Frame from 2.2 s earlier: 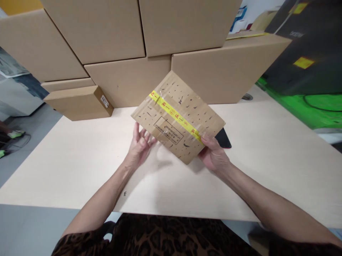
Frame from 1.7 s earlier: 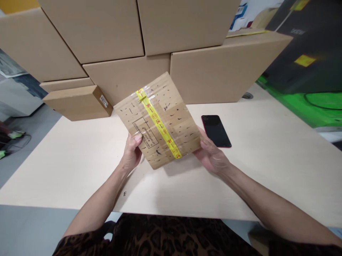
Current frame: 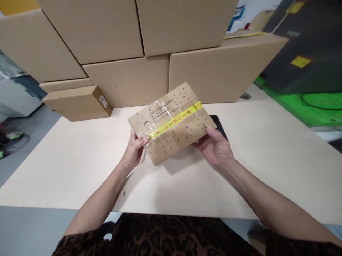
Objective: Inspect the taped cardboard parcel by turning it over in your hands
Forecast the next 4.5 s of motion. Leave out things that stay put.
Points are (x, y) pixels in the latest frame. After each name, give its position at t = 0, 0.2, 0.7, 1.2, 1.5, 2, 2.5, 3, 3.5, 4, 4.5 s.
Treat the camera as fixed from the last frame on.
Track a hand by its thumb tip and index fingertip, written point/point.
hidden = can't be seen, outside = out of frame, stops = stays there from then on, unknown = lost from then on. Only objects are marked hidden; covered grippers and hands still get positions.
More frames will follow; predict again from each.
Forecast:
cardboard parcel with yellow tape: (172, 123) (170, 122) (168, 119) (141, 105) (144, 109) (147, 112) (155, 115) (158, 119) (158, 120) (151, 115) (158, 122)
black marker pen: hidden hidden hidden (196, 130) (194, 126) (205, 123) (237, 127) (225, 135) (233, 138) (188, 144) (193, 149)
black smartphone with red edge: (218, 127) (218, 127) (218, 127) (218, 127) (218, 127) (218, 127) (218, 127) (218, 127) (218, 127) (218, 127) (212, 131)
left hand: (150, 136)/(144, 119) (145, 131)/(143, 119) (147, 134)/(147, 121) (122, 120)/(126, 117) (125, 121)/(130, 119) (131, 123)/(133, 121) (137, 126)/(138, 121) (142, 129)/(141, 120) (142, 129)/(141, 120) (136, 125)/(136, 120) (139, 126)/(143, 123)
right hand: (202, 128)/(199, 122) (199, 130)/(196, 125) (201, 126)/(194, 124) (199, 126)/(195, 124) (196, 133)/(192, 127) (206, 126)/(202, 118) (232, 116)/(220, 114) (201, 131)/(204, 134) (202, 128)/(205, 132) (194, 143)/(182, 144) (205, 128)/(218, 120)

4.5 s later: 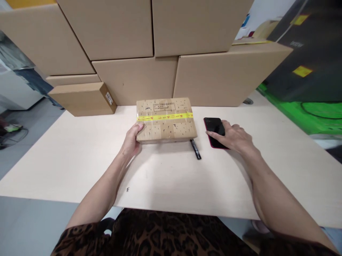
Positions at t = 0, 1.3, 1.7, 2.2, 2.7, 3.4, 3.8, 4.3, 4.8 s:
black smartphone with red edge: (216, 132) (205, 131) (195, 141) (194, 135) (191, 133) (215, 115) (209, 121) (206, 125) (206, 122)
left hand: (145, 123)/(148, 121) (181, 159)/(179, 134) (181, 156)/(175, 129) (178, 151)/(173, 126) (178, 149)/(172, 125) (156, 137)/(155, 120) (136, 123)/(132, 114) (130, 118)/(126, 113) (139, 119)/(142, 122)
right hand: (207, 130)/(220, 123) (204, 131)/(205, 121) (188, 147)/(192, 131) (188, 147)/(191, 129) (186, 148)/(190, 128) (209, 127)/(213, 127) (205, 125)/(216, 127) (204, 131)/(211, 129) (203, 125)/(200, 125)

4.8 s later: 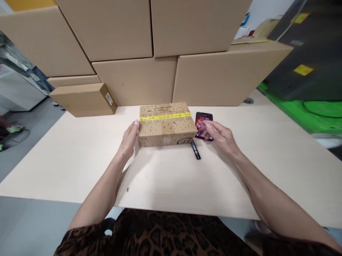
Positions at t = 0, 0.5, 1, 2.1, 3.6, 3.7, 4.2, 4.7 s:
cardboard parcel with yellow tape: (167, 124) (168, 113) (181, 120) (192, 119) (184, 135) (185, 133) (181, 123) (184, 133)
left hand: (138, 120)/(142, 122) (142, 124)/(143, 119) (148, 134)/(148, 117) (151, 135)/(153, 118) (158, 147)/(151, 134) (158, 145)/(150, 131) (159, 145)/(157, 118) (149, 143)/(153, 117)
right hand: (203, 125)/(200, 124) (202, 135)/(196, 119) (203, 137)/(198, 119) (202, 141)/(197, 126) (213, 134)/(198, 125) (212, 135)/(197, 124) (198, 146)/(195, 123) (209, 139)/(206, 119)

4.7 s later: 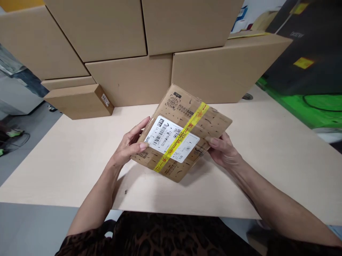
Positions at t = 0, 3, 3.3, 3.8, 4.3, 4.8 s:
cardboard parcel with yellow tape: (181, 134) (170, 133) (170, 134) (168, 126) (170, 133) (172, 131)
left hand: (145, 144)/(149, 118) (111, 119)/(138, 114) (133, 130)/(140, 115) (137, 138)/(133, 113) (141, 131)/(145, 123) (119, 124)/(145, 121)
right hand: (207, 138)/(204, 118) (208, 143)/(199, 115) (206, 153)/(205, 113) (199, 143)/(191, 127) (192, 157)/(197, 119) (196, 150)/(198, 117)

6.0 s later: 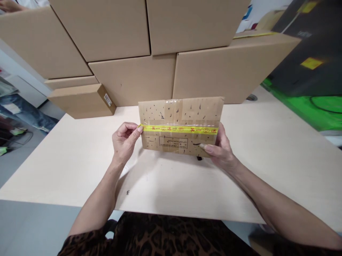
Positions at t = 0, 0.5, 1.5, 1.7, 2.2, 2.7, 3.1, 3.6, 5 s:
cardboard parcel with yellow tape: (181, 127) (181, 126) (180, 126) (179, 127) (177, 127) (180, 128) (180, 123) (174, 133) (170, 114)
left hand: (144, 127)/(138, 130) (141, 127)/(135, 128) (166, 154)/(164, 132) (172, 160)/(171, 135) (163, 148)/(182, 145) (145, 135)/(147, 116) (154, 149)/(144, 116) (156, 158)/(156, 141) (152, 146)/(133, 109)
right hand: (201, 146)/(206, 118) (202, 144)/(206, 116) (202, 144)/(202, 120) (200, 144)/(202, 121) (199, 144)/(202, 124) (204, 148)/(204, 121) (218, 136)/(202, 117) (228, 115)/(200, 126) (219, 118)/(201, 118)

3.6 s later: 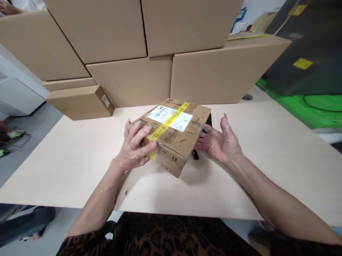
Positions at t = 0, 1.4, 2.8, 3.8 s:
cardboard parcel with yellow tape: (172, 133) (167, 114) (158, 125) (166, 126)
left hand: (154, 158)/(153, 141) (150, 146)/(130, 109) (123, 119)/(135, 120) (144, 141)/(136, 113)
right hand: (224, 114)/(197, 125) (214, 117)/(198, 118) (190, 124)/(183, 104) (184, 120)/(183, 103)

